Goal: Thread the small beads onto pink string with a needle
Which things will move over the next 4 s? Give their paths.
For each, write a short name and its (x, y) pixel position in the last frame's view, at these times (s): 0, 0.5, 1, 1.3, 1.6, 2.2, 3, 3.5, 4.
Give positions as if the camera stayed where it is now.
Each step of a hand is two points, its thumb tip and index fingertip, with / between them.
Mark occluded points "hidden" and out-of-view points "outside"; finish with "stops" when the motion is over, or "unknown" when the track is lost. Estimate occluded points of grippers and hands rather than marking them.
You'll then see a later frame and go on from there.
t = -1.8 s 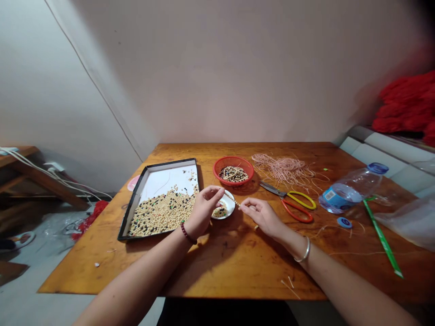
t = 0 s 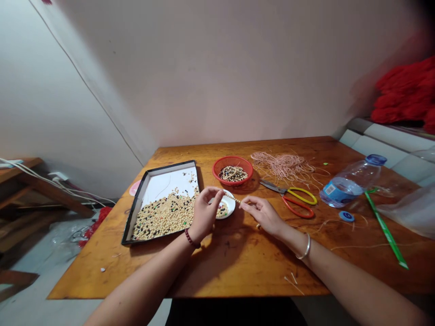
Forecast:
pink string with threaded beads: (257, 224) (256, 223) (242, 207) (241, 208) (242, 208) (262, 218) (252, 219) (255, 223) (251, 216)
right hand: (241, 204)/(241, 210) (241, 205)/(238, 208) (240, 206)/(239, 210) (239, 207)/(237, 210) (241, 204)/(238, 212) (273, 186)/(257, 190) (242, 205)/(241, 215) (242, 204)/(240, 212) (243, 204)/(241, 216)

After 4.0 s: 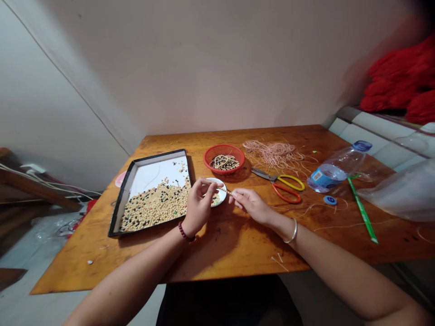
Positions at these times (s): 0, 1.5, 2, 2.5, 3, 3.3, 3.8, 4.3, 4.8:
pink string with threaded beads: (240, 204) (235, 197) (235, 200) (234, 198) (233, 198) (235, 200) (237, 205) (240, 204) (237, 209)
thin beading needle: (223, 189) (219, 188) (219, 190) (217, 188) (217, 190) (216, 188) stops
left hand: (218, 184)/(215, 188) (211, 181)/(208, 186) (216, 187)/(214, 189) (209, 183)/(208, 187) (214, 186)/(213, 188) (227, 191)/(224, 189) (220, 187)/(217, 188) (221, 187)/(218, 189) (228, 195)/(227, 196)
right hand: (232, 192)/(231, 204) (235, 190)/(227, 199) (234, 190)/(226, 199) (231, 191)/(230, 201) (231, 193)/(228, 204) (232, 193)/(232, 203) (230, 193)/(230, 203) (239, 194)/(238, 205) (236, 187)/(228, 192)

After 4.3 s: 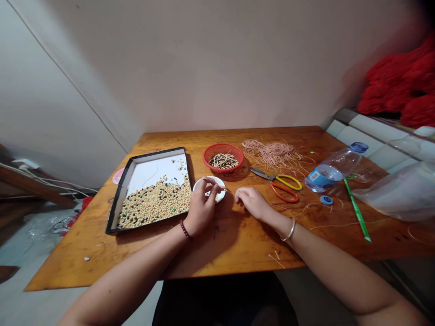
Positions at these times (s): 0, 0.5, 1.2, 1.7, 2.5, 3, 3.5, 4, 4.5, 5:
pink string with threaded beads: (239, 203) (236, 208) (236, 200) (240, 199) (256, 203) (255, 203) (256, 204) (250, 195) stops
thin beading needle: (214, 184) (213, 184) (213, 185) (205, 179) (202, 177) (197, 176) (192, 173) (197, 172) (201, 173) (202, 174)
left hand: (220, 186)/(217, 188) (227, 193)/(226, 194) (217, 184)/(215, 187) (212, 180)/(209, 184) (208, 174)/(204, 179) (202, 172)/(199, 176) (195, 169)/(193, 172) (208, 171)/(204, 175) (212, 174)/(209, 177) (212, 175)/(210, 178)
right hand: (238, 193)/(237, 204) (235, 186)/(228, 190) (234, 187)/(232, 197) (232, 188)/(234, 196) (239, 186)/(241, 195) (241, 187)/(241, 194) (245, 183)/(245, 190) (260, 182)/(255, 178) (269, 215)/(268, 215) (269, 213)/(268, 216)

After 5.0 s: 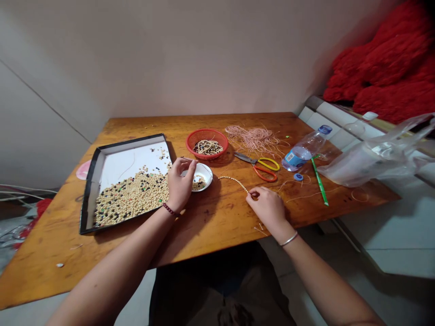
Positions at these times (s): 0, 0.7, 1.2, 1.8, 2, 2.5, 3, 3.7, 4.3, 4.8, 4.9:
pink string with threaded beads: (236, 180) (241, 185) (247, 191) (236, 187) (230, 188) (234, 188) (237, 185) (239, 186) (232, 194) (226, 196) (226, 196)
thin beading needle: (186, 162) (195, 166) hidden hidden hidden hidden hidden hidden hidden hidden hidden
left hand: (197, 162)/(195, 165) (203, 166)/(201, 169) (214, 176)/(213, 176) (214, 175)/(213, 176) (214, 174)/(213, 176) (216, 183)/(216, 183) (218, 197)/(219, 193) (216, 184)/(219, 182) (216, 184)/(220, 177) (219, 186)/(218, 187) (218, 185)/(218, 186)
right hand: (252, 194)/(251, 196) (266, 184)/(265, 185) (279, 169)/(282, 172) (228, 172)/(227, 166) (223, 180)/(219, 179) (223, 177)/(223, 179) (231, 165)/(229, 168) (247, 153)/(249, 160) (228, 175)/(221, 156) (224, 186)/(214, 171) (223, 188)/(216, 181)

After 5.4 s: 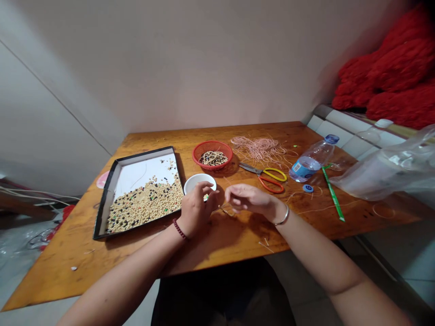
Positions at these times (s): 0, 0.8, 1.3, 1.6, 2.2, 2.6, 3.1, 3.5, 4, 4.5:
pink string with threaded beads: (228, 212) (232, 208) (240, 200) (237, 192) (242, 211) (241, 210) (241, 202) stops
left hand: (214, 192)/(212, 186) (218, 195)/(219, 193) (214, 187)/(214, 189) (216, 192)/(220, 190) (221, 197)/(224, 193) (219, 194)/(221, 190) (226, 211)/(223, 212) (212, 210)/(213, 211) stops
right hand: (231, 188)/(227, 202) (221, 190)/(224, 203) (237, 170)/(232, 183) (249, 162)/(241, 172) (239, 174)/(235, 183) (223, 193)/(221, 195) (239, 172)/(240, 174) (237, 174)/(238, 176) stops

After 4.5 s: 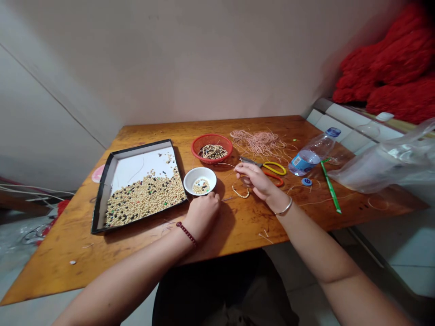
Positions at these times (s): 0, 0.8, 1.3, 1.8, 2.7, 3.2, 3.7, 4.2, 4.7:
pink string with threaded beads: (241, 195) (240, 196) (240, 196) (239, 195) (235, 195) (237, 198) (224, 200) stops
thin beading needle: hidden hidden (228, 201) hidden hidden hidden hidden (175, 179) hidden
left hand: (212, 203)/(213, 204) (212, 207)/(209, 211) (218, 206)/(216, 207) (223, 202)/(221, 207) (217, 184)/(216, 179) (175, 191)/(175, 181) (175, 186)/(178, 189) (185, 177)/(186, 177) (205, 184)/(204, 183)
right hand: (236, 170)/(238, 173) (233, 171)/(235, 176) (232, 172)/(234, 176) (230, 174)/(232, 177) (224, 178)/(227, 182) (225, 172)/(229, 177) (215, 172)/(218, 178) (218, 171)/(221, 176) (219, 170)/(220, 175)

